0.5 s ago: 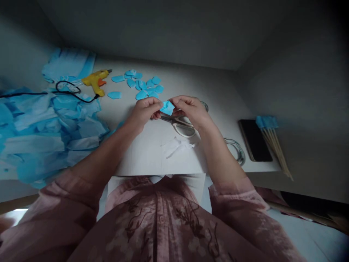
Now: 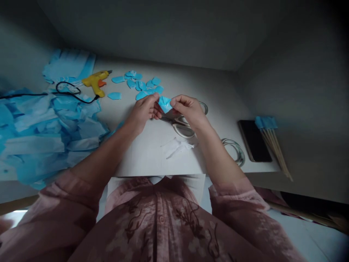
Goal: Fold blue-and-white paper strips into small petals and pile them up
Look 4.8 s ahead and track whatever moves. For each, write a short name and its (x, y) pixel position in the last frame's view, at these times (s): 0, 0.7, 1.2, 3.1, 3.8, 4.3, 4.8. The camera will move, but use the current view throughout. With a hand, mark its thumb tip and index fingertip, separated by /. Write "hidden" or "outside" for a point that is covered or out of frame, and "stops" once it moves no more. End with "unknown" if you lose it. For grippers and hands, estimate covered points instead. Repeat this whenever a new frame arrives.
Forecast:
folded blue paper petal: (165, 104) (166, 102) (169, 99) (169, 88) stops
blue-and-white paper strip: hidden hidden hidden (129, 130) (129, 129) (168, 82) (160, 93)
oval blue paper petal: (114, 96) (114, 96) (114, 96) (111, 86) (115, 87) stops
left hand: (161, 91)/(160, 105) (162, 103)/(161, 108) (167, 105)/(163, 109) (178, 138)/(175, 140) (185, 163)/(180, 164) (158, 80)/(159, 104) (157, 91)/(158, 84)
right hand: (169, 102)/(171, 105) (171, 97)/(173, 104) (171, 96)/(174, 101) (125, 94)/(121, 93) (132, 122)/(132, 123) (170, 78)/(173, 79) (161, 105)/(156, 102)

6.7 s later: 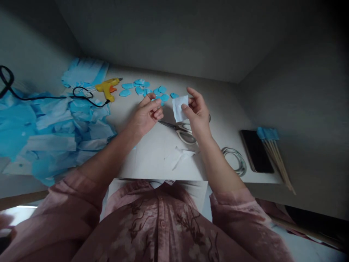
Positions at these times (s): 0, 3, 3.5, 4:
blue-and-white paper strip: (181, 108) (181, 108) (181, 108) (174, 112)
right hand: (181, 102)/(184, 86) (183, 105)/(185, 95) (183, 103)/(185, 94) (176, 107)/(175, 100)

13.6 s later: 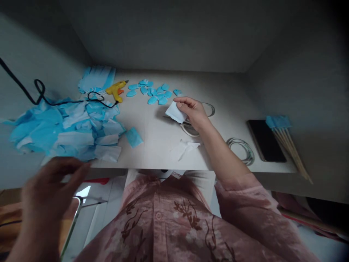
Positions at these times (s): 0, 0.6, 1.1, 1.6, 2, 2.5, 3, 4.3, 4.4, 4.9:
blue-and-white paper strip: (176, 113) (176, 115) (162, 102) (164, 105) (162, 106) (163, 107) (166, 107) stops
left hand: (97, 161)/(92, 162) (181, 115)/(175, 120) (165, 104)/(164, 107) (167, 107)/(166, 110) (165, 108)/(164, 111) (167, 113)/(166, 106) (167, 111)/(165, 95) (165, 110)/(162, 116) (166, 110)/(162, 117) (170, 111)/(165, 122)
right hand: (175, 104)/(174, 101) (173, 107)/(171, 103) (178, 106)/(174, 96) (170, 110)/(170, 111) (169, 109)/(172, 111) (171, 107)/(173, 107) unknown

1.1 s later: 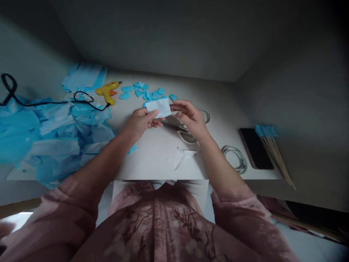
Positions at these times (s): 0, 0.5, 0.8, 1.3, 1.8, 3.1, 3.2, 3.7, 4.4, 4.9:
blue-and-white paper strip: (159, 108) (161, 111) (159, 113) (160, 114) (163, 113) (163, 112) (162, 111) (163, 113) (166, 113) (170, 124)
left hand: (162, 111)/(161, 113) (164, 113)/(163, 117) (162, 114)/(161, 117) (164, 119)/(163, 112) (164, 118)/(162, 101) (163, 117)/(158, 123) (163, 117)/(159, 124) (167, 118)/(162, 129) (164, 114)/(163, 122) (170, 124)/(167, 131)
right hand: (176, 113)/(172, 103) (168, 117)/(167, 117) (167, 117)/(169, 118) (169, 114)/(170, 114) unknown

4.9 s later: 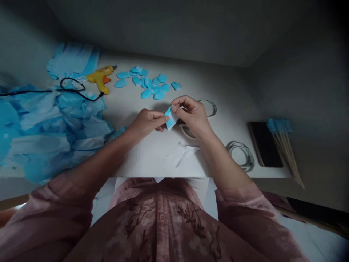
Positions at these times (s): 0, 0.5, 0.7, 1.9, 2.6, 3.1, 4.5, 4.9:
blue-and-white paper strip: (171, 117) (168, 116) (166, 116) (165, 116) (165, 112) (165, 112) stops
left hand: (172, 117)/(168, 125) (171, 109)/(168, 118) (169, 107)/(166, 118) (166, 109)/(166, 113) (163, 106)/(163, 110) (163, 104)/(160, 116) (167, 113)/(163, 112) (166, 114)/(163, 115)
right hand: (169, 107)/(171, 106) (169, 111)/(170, 111) (169, 113)/(169, 113) (165, 109)/(174, 116) (166, 110)/(169, 113) (165, 110)/(170, 116) (163, 116)/(169, 120) (165, 116)/(175, 119)

